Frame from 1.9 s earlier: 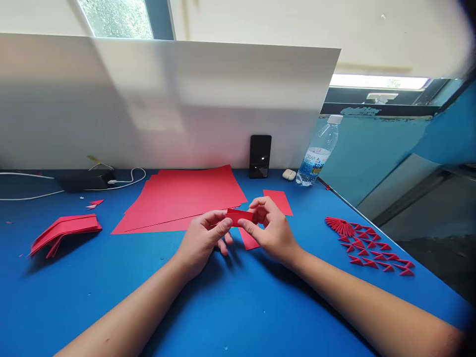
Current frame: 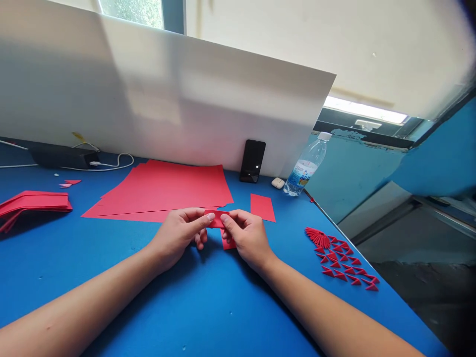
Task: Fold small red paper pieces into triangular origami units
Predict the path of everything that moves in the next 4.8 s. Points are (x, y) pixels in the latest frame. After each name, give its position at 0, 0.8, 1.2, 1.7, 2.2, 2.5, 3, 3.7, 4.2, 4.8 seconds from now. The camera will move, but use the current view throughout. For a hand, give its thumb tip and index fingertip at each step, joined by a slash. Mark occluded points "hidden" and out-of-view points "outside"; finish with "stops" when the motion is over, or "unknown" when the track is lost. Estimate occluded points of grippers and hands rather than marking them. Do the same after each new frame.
small folded red paper piece: (217, 219) (212, 220) (211, 233) (210, 222) (216, 221) (217, 222) (216, 222) (216, 223) (219, 220) (220, 216)
left hand: (215, 215)/(212, 225) (220, 220)/(213, 230) (216, 234)/(212, 243) (218, 226)/(211, 233) (217, 222)/(207, 232) (217, 222)/(211, 229) (216, 218)/(214, 228) (210, 208)/(209, 218) (220, 222)/(211, 236) (223, 226)/(217, 237)
right hand: (223, 215)/(221, 225) (221, 217)/(219, 223) (216, 232)/(215, 237) (215, 224)/(218, 230) (221, 220)/(224, 227) (221, 219)/(224, 226) (221, 220)/(225, 228) (221, 220)/(226, 228) (224, 218)/(226, 224) (224, 216)/(227, 223)

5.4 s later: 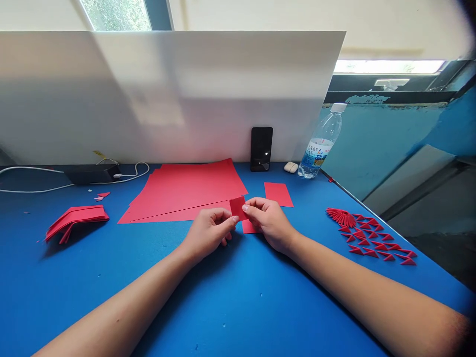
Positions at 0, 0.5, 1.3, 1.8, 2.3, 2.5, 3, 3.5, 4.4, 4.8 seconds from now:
left hand: (242, 218)/(236, 229) (240, 216)/(234, 226) (237, 214)/(230, 224) (234, 210)/(230, 221) (236, 213)/(232, 218) (236, 215)/(231, 217) (238, 215)/(234, 219) (237, 215)/(233, 221) (235, 210)/(231, 216) (237, 213)/(234, 217)
right hand: (242, 206)/(246, 212) (242, 207)/(246, 214) (241, 209)/(246, 216) (240, 211)/(245, 217) (237, 214)/(239, 207) (235, 218)/(237, 206) (235, 218)/(235, 208) (236, 221)/(234, 208) (236, 216)/(237, 207) (236, 217)/(235, 209)

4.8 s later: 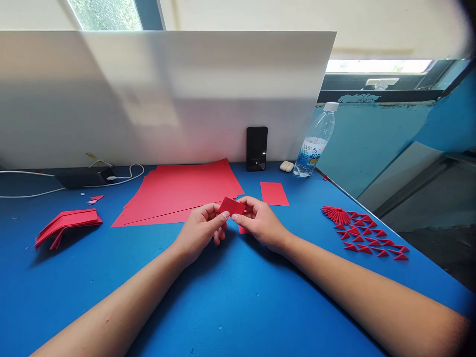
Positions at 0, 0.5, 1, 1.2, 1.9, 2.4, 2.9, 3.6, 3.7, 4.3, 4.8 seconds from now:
left hand: (232, 213)/(230, 217) (234, 214)/(230, 221) (232, 214)/(229, 220) (229, 210)/(227, 219) (229, 209)/(227, 217) (229, 209)/(227, 218) (230, 210)/(229, 218) (233, 213)/(230, 207) (235, 215)/(234, 213) (235, 216)/(232, 221) (235, 215)/(232, 220)
right hand: (231, 217)/(230, 209) (230, 217)/(231, 214) (232, 219)/(230, 216) (231, 218)/(231, 217) (231, 220)/(231, 219) (231, 220)/(232, 220) (232, 219)/(232, 219) (233, 209)/(237, 223) (233, 209)/(238, 224) stops

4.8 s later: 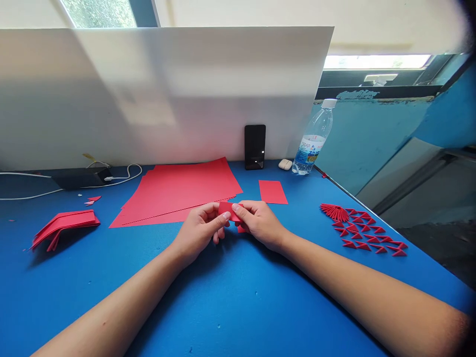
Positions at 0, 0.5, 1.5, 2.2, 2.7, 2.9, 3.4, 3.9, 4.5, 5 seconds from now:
small folded red paper piece: (228, 210) (227, 211) (227, 213) (227, 212) (232, 209) (231, 209) (230, 216) (231, 222) (228, 225) (223, 211)
left hand: (233, 214)/(230, 219) (232, 213)/(229, 220) (233, 215)/(229, 221) (233, 215)/(231, 213) (230, 213)/(226, 203) (228, 209)/(226, 209) (229, 210)/(228, 205) (230, 215)/(231, 218) (232, 215)/(227, 223) (221, 204)/(221, 210)
right hand: (234, 205)/(238, 224) (233, 207)/(237, 224) (231, 209)/(236, 226) (231, 209)/(236, 225) (231, 211)/(231, 211) (231, 212)/(229, 206) (232, 214)/(231, 215) (232, 210)/(233, 213) (231, 215)/(236, 220) (232, 211)/(236, 210)

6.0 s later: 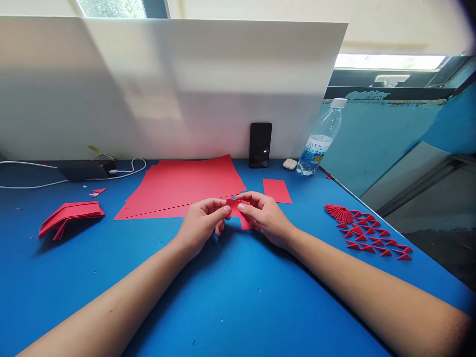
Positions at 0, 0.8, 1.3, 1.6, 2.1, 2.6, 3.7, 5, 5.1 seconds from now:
left hand: (232, 208)/(231, 210) (224, 210)/(229, 200) (232, 206)/(233, 209) (230, 202)/(233, 209) (229, 201)/(232, 204) (229, 203)/(230, 197) (235, 208)/(234, 206) stops
right hand: (239, 206)/(236, 200) (233, 218)/(230, 205) (237, 205)/(238, 208) (238, 202)/(237, 210) (235, 207)/(235, 210) (239, 203)/(234, 208) (237, 208)/(233, 207) stops

